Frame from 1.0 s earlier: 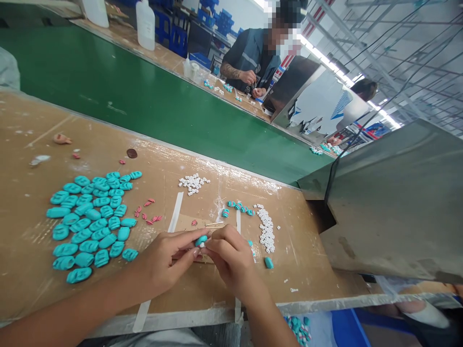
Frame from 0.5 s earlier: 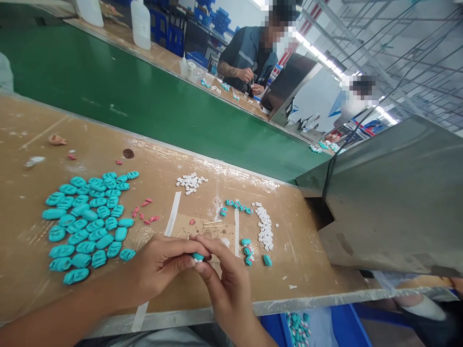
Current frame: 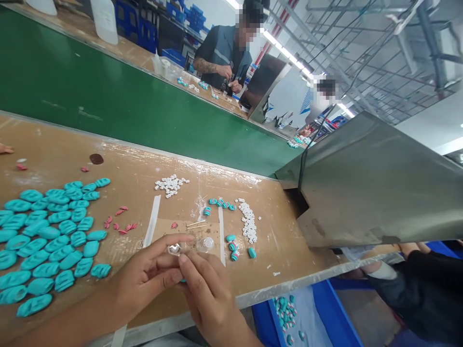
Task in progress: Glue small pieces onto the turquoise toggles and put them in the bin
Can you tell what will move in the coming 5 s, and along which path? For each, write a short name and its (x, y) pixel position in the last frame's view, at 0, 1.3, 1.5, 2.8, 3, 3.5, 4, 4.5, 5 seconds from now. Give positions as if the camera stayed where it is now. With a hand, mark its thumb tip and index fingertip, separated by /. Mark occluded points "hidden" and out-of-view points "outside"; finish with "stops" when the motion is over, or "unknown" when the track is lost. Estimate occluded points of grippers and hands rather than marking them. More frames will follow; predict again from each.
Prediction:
turquoise toggle: (183, 281) (234, 256) stops
turquoise toggle: (207, 211) (207, 213) (177, 245) (176, 237) (176, 239) (176, 241) (164, 223) stops
left hand: (187, 268)/(195, 244) (166, 237)/(172, 230) (184, 250)/(189, 230) (185, 248)/(187, 233) (185, 248)/(187, 234) (184, 252)/(188, 235) (175, 231)/(171, 218) (173, 227)/(167, 214) (177, 227)/(171, 217)
right hand: (185, 285)/(184, 257) (209, 217)/(206, 216) (186, 257)/(179, 247) (206, 242)/(197, 240) (204, 241)/(195, 240) (201, 248)/(190, 248) (198, 242)/(191, 245) (252, 219)/(247, 220) (250, 222)/(243, 221)

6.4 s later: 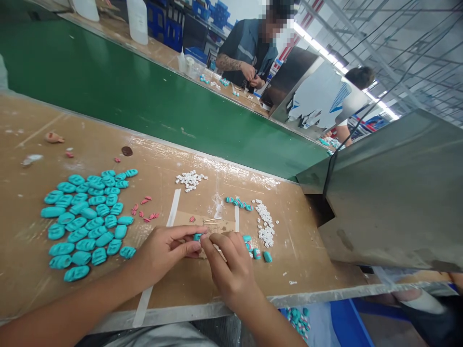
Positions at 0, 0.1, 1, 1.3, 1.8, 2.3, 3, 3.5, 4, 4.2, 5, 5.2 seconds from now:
turquoise toggle: (197, 237) (197, 238) (200, 252) (200, 255) (200, 260) (263, 254) hidden hidden (258, 242) stops
turquoise toggle: (249, 208) (249, 208) (249, 208) (249, 208) (249, 208) (249, 208) (242, 211) (184, 217) (184, 215) (185, 214) (197, 231) (198, 233)
small white piece: (203, 237) (202, 238) (201, 254) hidden hidden hidden hidden hidden hidden hidden hidden hidden
left hand: (202, 243)/(210, 231) (203, 243)/(211, 235) (196, 252)/(211, 250) (197, 257)/(207, 264) (206, 261)/(212, 231) (203, 248)/(208, 243) (199, 239)/(206, 224) (189, 214)/(189, 203) (194, 217)/(186, 209) (193, 217)/(191, 209) (203, 237)/(204, 222) (204, 239)/(206, 224)
right hand: (211, 252)/(198, 238) (213, 251)/(199, 240) (210, 254)/(209, 243) (200, 263)/(189, 239) (205, 268)/(203, 248) (256, 242)/(257, 238) (238, 219)/(236, 207) (208, 241)/(206, 230) (206, 239)/(201, 234) (206, 238)/(200, 237) (235, 236)/(224, 239) (230, 236)/(221, 239)

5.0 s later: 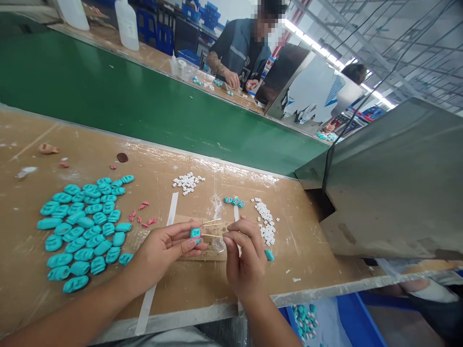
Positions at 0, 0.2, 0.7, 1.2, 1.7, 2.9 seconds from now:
turquoise toggle: (195, 234) (196, 236) (196, 237) (177, 210) (182, 216) (198, 239)
wooden toothpick: (213, 235) (211, 237) (208, 240) (203, 236) hidden hidden
left hand: (201, 240)/(202, 224) (202, 242)/(204, 227) (201, 243)/(203, 228) (187, 212)/(180, 205) (188, 217)/(185, 209) (201, 246)/(206, 230)
right hand: (233, 238)/(223, 241) (228, 238)/(219, 241) (224, 242)/(213, 243) (208, 243)/(201, 241) (263, 220)/(257, 223) (205, 244)/(200, 245)

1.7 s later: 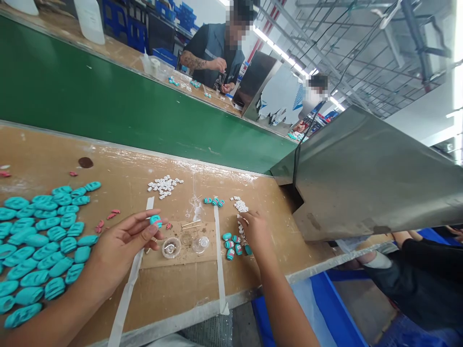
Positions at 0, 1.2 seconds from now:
turquoise toggle: (156, 222) (174, 243)
left hand: (163, 222)/(161, 214) (178, 250)/(183, 234)
right hand: (242, 217)/(237, 221) (181, 248)/(176, 250)

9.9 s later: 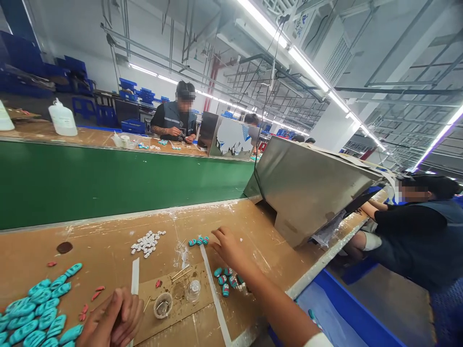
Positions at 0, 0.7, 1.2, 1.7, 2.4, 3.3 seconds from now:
turquoise toggle: (205, 241) (176, 298) (142, 287) (145, 287) (160, 296) (162, 300)
right hand: (211, 244)/(210, 237) (171, 303)/(172, 286) (192, 294)/(188, 287) (178, 302)/(170, 303) (196, 277)/(191, 288) (187, 289)/(180, 297)

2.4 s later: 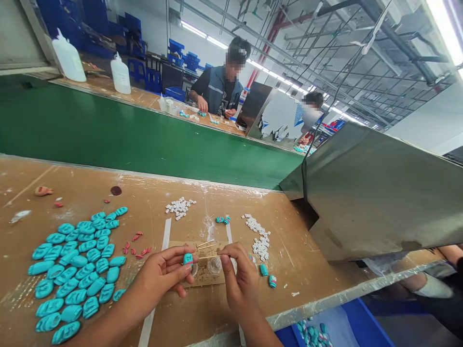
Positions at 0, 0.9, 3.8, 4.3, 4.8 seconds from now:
right hand: (225, 255)/(218, 263) (214, 263)/(206, 267) (265, 221)/(266, 223) unknown

